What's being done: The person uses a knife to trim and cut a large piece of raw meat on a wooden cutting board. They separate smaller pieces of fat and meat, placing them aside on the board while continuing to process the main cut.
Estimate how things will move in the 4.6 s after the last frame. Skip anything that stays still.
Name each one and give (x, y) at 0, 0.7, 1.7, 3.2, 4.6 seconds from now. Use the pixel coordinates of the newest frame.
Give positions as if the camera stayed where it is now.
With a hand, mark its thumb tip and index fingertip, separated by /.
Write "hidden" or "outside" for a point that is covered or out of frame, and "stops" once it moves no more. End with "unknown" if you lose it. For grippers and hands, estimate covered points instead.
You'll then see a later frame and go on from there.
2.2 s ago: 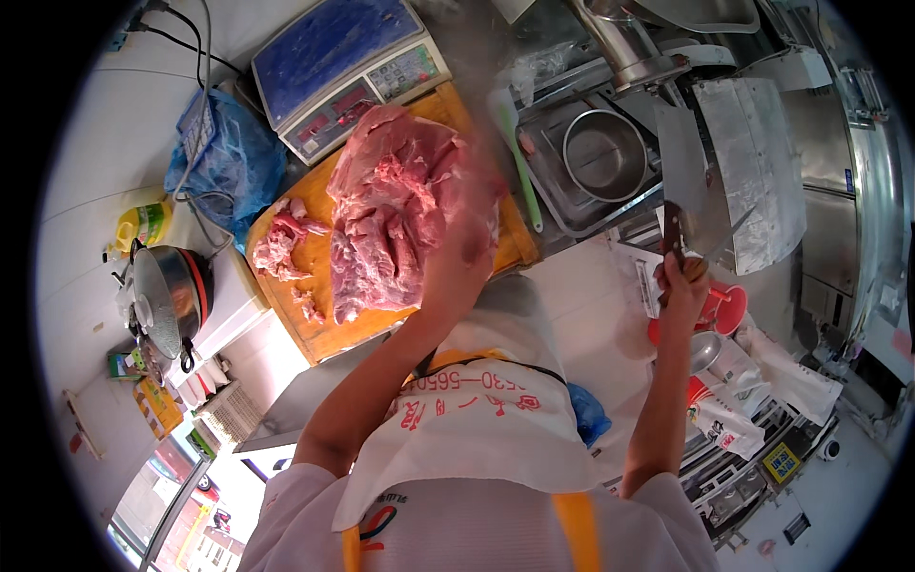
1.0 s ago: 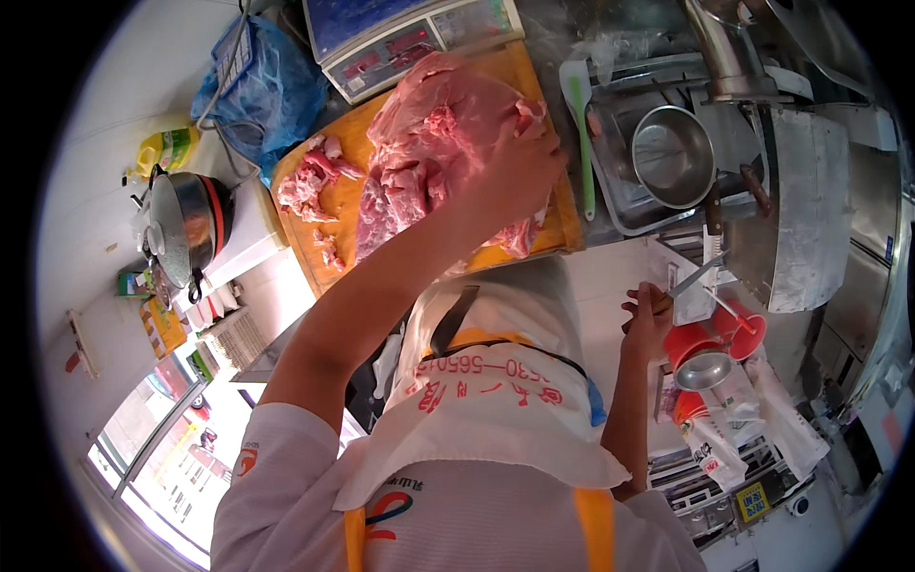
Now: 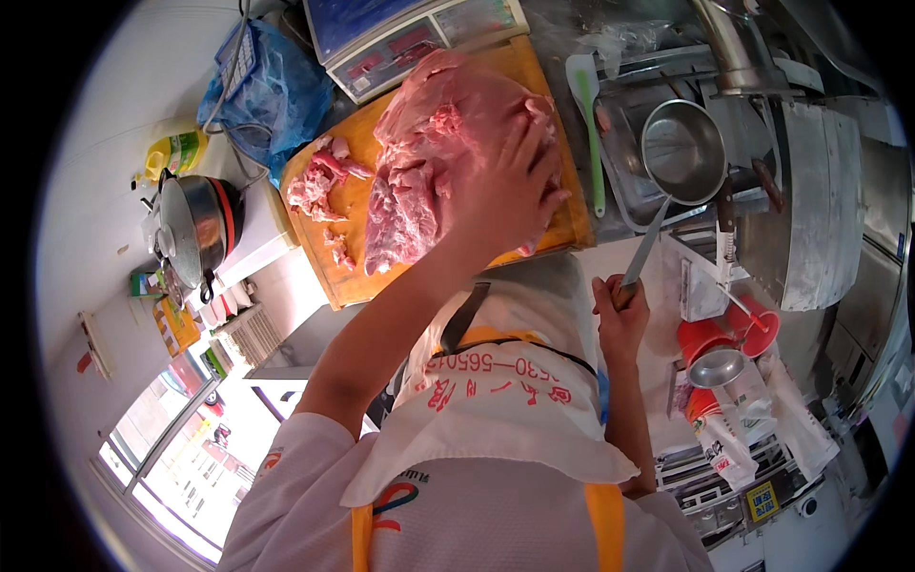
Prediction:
narrow pointed knife with wooden handle: (639, 260) (636, 255) (568, 185) (616, 187) (614, 186)
left hand: (558, 196)/(560, 145) (504, 214)/(503, 168) (498, 202)/(483, 158) (525, 248)/(504, 187) (505, 250)/(493, 198)
right hand: (597, 282)/(608, 291) (588, 279)/(601, 288) (509, 228)/(566, 204) (565, 215)/(591, 233) (563, 218)/(587, 229)

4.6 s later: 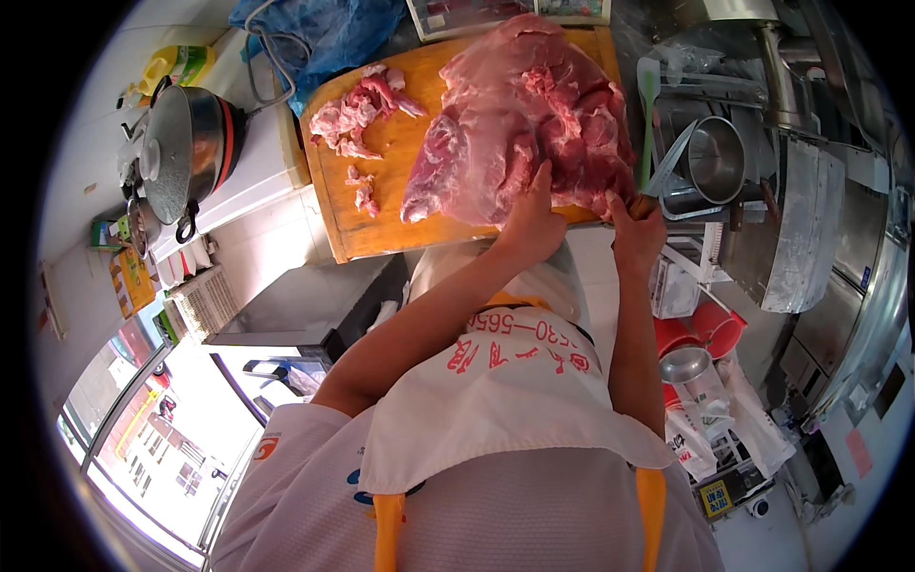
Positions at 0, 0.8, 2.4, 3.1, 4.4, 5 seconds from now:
left hand: (553, 215)/(543, 164) (546, 119)/(554, 90) (551, 241)/(548, 182) (552, 242)/(549, 180) (467, 79)/(477, 71) (476, 226)/(472, 175)

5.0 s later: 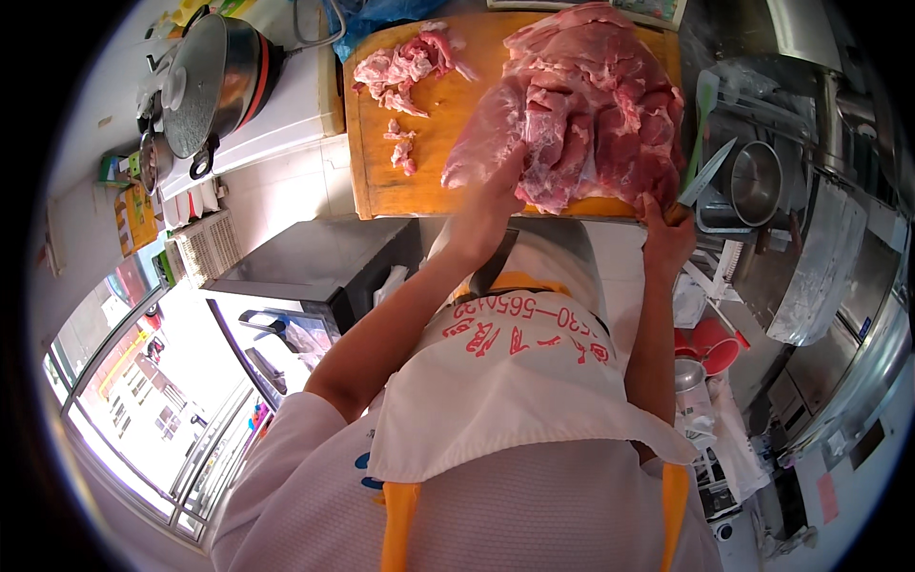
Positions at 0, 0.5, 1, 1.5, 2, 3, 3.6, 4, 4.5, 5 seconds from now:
narrow pointed knife with wooden handle: (698, 184) (698, 186) (704, 192) (488, 117) (381, 116) (370, 154) stops
broad steel cleaver: hidden hidden hidden hidden hidden (788, 190) (778, 225) (731, 268) (620, 127) (646, 149)
left hand: (517, 202)/(519, 150) (510, 233)/(519, 184) (508, 239)/(521, 197) (466, 196)/(483, 174) (382, 185)/(381, 164) (365, 196)/(358, 188) (477, 166)/(483, 148) (537, 115)/(550, 102) (583, 84)/(588, 52) (578, 82)/(583, 54)
right hand: (646, 197)/(662, 209) (647, 197)/(662, 211) (650, 203)/(668, 212) (476, 169)/(493, 163) (381, 166)/(395, 159) (763, 227)/(773, 224) (753, 270)/(766, 270) (698, 306)/(694, 311) (614, 184)/(626, 186) (640, 201)/(666, 173)

